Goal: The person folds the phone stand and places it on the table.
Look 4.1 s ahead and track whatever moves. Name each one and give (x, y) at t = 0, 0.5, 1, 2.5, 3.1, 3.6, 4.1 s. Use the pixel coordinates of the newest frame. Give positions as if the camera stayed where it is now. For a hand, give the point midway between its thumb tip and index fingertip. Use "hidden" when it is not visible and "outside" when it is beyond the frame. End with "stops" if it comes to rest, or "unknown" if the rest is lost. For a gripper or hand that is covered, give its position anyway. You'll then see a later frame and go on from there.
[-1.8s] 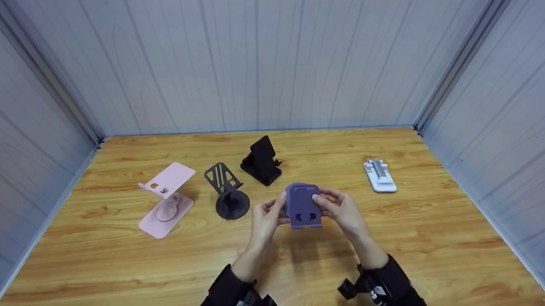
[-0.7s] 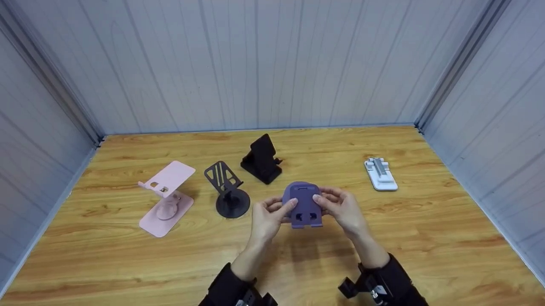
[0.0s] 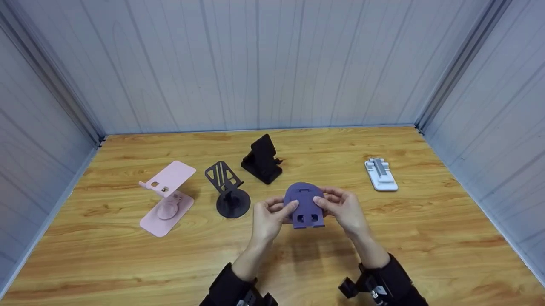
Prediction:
purple phone stand: (305, 205) (304, 204) (303, 202) (302, 201) (314, 191) (337, 168) hidden
right hand: (313, 194) (313, 194) (314, 191) (310, 200) (322, 187) (345, 165) unknown

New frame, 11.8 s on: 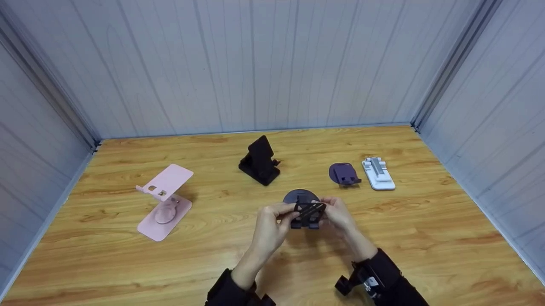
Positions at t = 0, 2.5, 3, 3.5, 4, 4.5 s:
left hand: (299, 209) (289, 208) (288, 206) (289, 205) (287, 195) (284, 192)
right hand: (310, 204) (305, 207) (302, 197) (296, 201) (301, 200) (303, 198)

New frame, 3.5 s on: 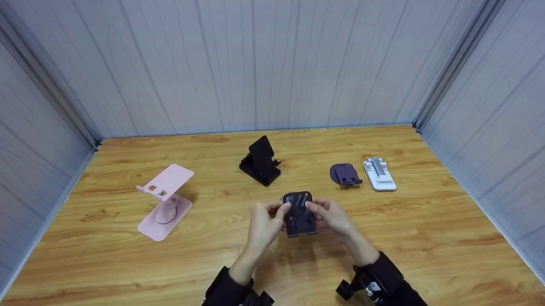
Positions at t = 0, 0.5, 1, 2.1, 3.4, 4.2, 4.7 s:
dark gray slotted phone stand with round base: (299, 213) (301, 211) (302, 209) (301, 209) (299, 208) (291, 204) (289, 202)
left hand: (290, 205) (288, 196) (284, 192) (287, 196) (284, 195) (277, 191) (275, 190)

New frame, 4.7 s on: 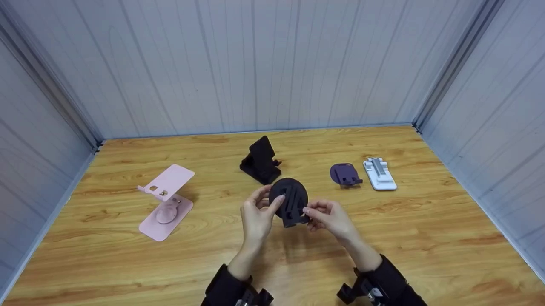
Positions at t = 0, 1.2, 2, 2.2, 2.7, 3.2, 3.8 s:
dark gray slotted phone stand with round base: (290, 201) (296, 185) (304, 181) stops
left hand: (275, 189) (270, 185) (268, 185) (268, 186) (265, 179) (257, 161) (255, 156)
right hand: (300, 210) (305, 190) (312, 182) (312, 182) stops

